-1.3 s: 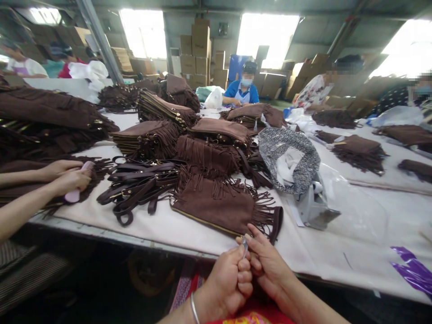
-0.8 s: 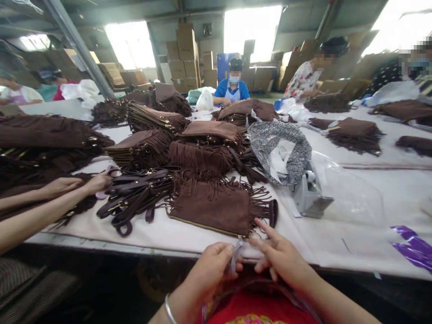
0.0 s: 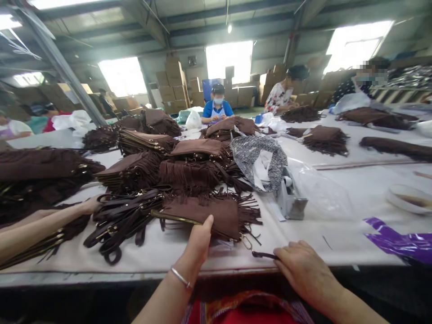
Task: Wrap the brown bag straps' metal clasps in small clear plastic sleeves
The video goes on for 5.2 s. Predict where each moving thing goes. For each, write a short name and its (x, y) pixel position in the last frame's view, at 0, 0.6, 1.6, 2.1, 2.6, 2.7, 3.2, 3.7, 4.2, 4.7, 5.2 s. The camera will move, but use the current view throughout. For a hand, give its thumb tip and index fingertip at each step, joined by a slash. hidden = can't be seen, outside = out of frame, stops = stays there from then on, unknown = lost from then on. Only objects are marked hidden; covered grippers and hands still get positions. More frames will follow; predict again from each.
brown fringed bag with wrist strap: (203, 214) (185, 183) hidden hidden hidden (180, 188) (179, 191) stops
long clear plastic sleeve: hidden hidden (260, 164) (257, 168) (258, 169) (261, 194) (241, 259) (247, 257) (249, 263) (250, 266) (246, 267)
small clear plastic sleeve: (225, 243) (195, 214) (188, 218) stops
left hand: (212, 214)/(215, 213) (190, 193)/(186, 197) unknown
right hand: (279, 258)/(279, 264) (236, 238)/(239, 245) (258, 184)/(259, 183) (261, 185)/(260, 186) (270, 194)/(266, 199) (269, 222)/(263, 228) (231, 216)/(230, 219) (235, 227)/(243, 235) (234, 238)/(242, 246) (236, 240)/(244, 249) (234, 242)/(245, 256)

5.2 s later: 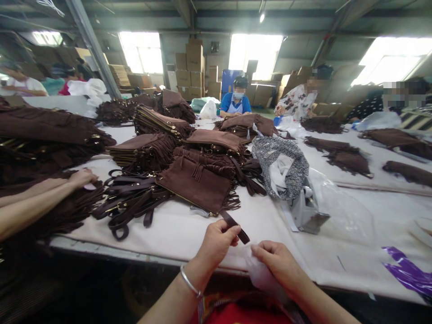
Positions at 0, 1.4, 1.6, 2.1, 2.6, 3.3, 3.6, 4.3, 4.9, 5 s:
brown fringed bag with wrist strap: (196, 184) (198, 184) (197, 184) (198, 184) (198, 184) (198, 188) (199, 195) (200, 200) stops
long clear plastic sleeve: (262, 273) (254, 272) (257, 276) (256, 265) (251, 263) (266, 276) (254, 264) (249, 265) (245, 267) (245, 268)
left hand: (240, 226)/(239, 232) (249, 246)/(249, 250) (252, 247)/(251, 252) (241, 228)/(242, 231) (249, 239)/(249, 241) (234, 214)/(238, 214) (238, 221)/(243, 221) (226, 228)/(225, 225) (227, 229)/(227, 230) (227, 229)/(226, 230)
right hand: (252, 245)/(260, 261) (253, 248)/(251, 254) (252, 247)/(262, 258) (251, 253)/(256, 259) (250, 251)/(249, 252) (247, 243)/(252, 259) (237, 223)/(238, 234) (231, 219)/(233, 230) (241, 238)/(241, 252) (238, 244)/(242, 260)

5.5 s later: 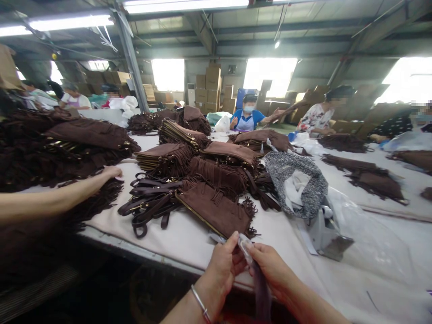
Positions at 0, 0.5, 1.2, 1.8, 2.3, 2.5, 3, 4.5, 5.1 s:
brown fringed bag with wrist strap: (216, 209) (217, 206) (215, 202) (214, 206) (212, 200) (211, 201) (212, 203) (215, 204) (215, 206)
long clear plastic sleeve: (259, 281) (268, 279) (251, 274) (235, 280) (218, 279) (211, 288) (208, 293) (250, 304) (253, 319)
left hand: (239, 235)/(242, 242) (243, 238)/(240, 238) (239, 231)/(239, 236) (246, 257)/(245, 262) (228, 236)/(231, 246) (225, 241)/(229, 254) (228, 243)/(228, 257) (236, 242)/(242, 245) (239, 257)/(245, 264)
right hand: (244, 242)/(248, 258) (246, 243)/(251, 258) (238, 239)/(238, 246) (234, 231)/(238, 245) (229, 220)/(234, 232) (231, 224)/(232, 232) (226, 244)/(227, 251) (241, 289)/(248, 300) (238, 288)/(242, 304)

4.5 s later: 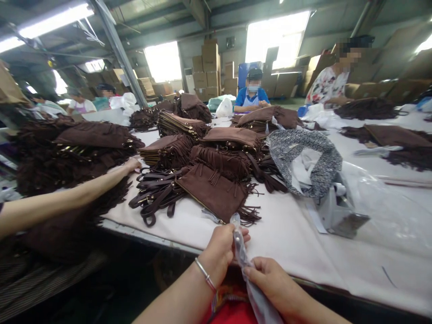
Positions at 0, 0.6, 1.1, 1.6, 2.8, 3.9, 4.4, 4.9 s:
long clear plastic sleeve: (251, 281) (253, 294) (247, 296) (241, 288) (223, 255) (230, 236) hidden hidden
left hand: (238, 225)/(244, 228) (241, 240)/(247, 246) (235, 230)/(237, 236) (241, 235)/(243, 239) (227, 245)/(229, 265) (234, 236)/(234, 252) unknown
right hand: (242, 268)/(250, 277) (238, 268)/(243, 281) (232, 275)/(236, 282) (231, 260)/(231, 272) (227, 240)/(225, 245) (372, 196)/(365, 200) (363, 211)/(361, 218) (314, 241)/(322, 256)

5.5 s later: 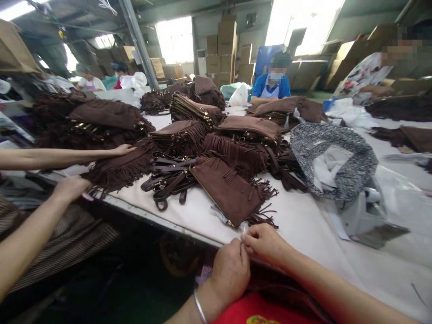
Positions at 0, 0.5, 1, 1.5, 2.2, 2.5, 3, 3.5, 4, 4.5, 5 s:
long clear plastic sleeve: (243, 234) (243, 238) (245, 251) (242, 274) (252, 252) (255, 282) (261, 280) (265, 281) (266, 282) (268, 282) (270, 282)
left hand: (244, 245)/(249, 255) (242, 251)/(243, 246) (246, 244)/(247, 253) (244, 249)/(249, 262) (260, 267)/(262, 281) (246, 249)/(247, 263) (250, 253)/(246, 261) (241, 255)/(241, 264) (253, 251)/(252, 261) (239, 261)/(235, 265) (253, 252)/(250, 262)
right hand: (244, 238)/(252, 249) (245, 242)/(250, 253) (252, 249)/(252, 249) (251, 255)/(252, 254) (252, 251)/(250, 254) (254, 252)/(248, 252) (254, 254)/(246, 245) (255, 252)/(247, 237) (256, 255)/(247, 239) (257, 251)/(247, 237) (256, 254)/(247, 243)

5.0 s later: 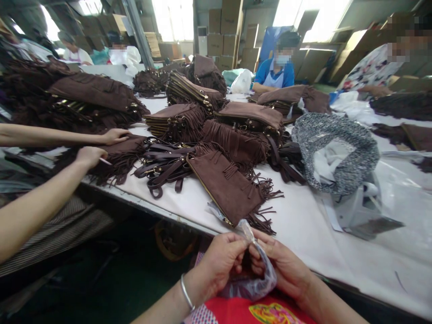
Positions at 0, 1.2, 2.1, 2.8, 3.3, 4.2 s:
long clear plastic sleeve: (266, 270) (258, 268) (254, 269) (255, 268) (245, 264) (240, 239)
left hand: (250, 241)/(246, 251) (243, 249)/(244, 256) (245, 268)/(252, 251) (247, 243)/(254, 246) (248, 241)/(251, 251) (245, 241)/(246, 249)
right hand: (254, 243)/(244, 232) (246, 250)/(239, 234) (248, 242)/(241, 229) (250, 243)/(249, 226) (253, 238)/(248, 235) (240, 226)/(243, 238)

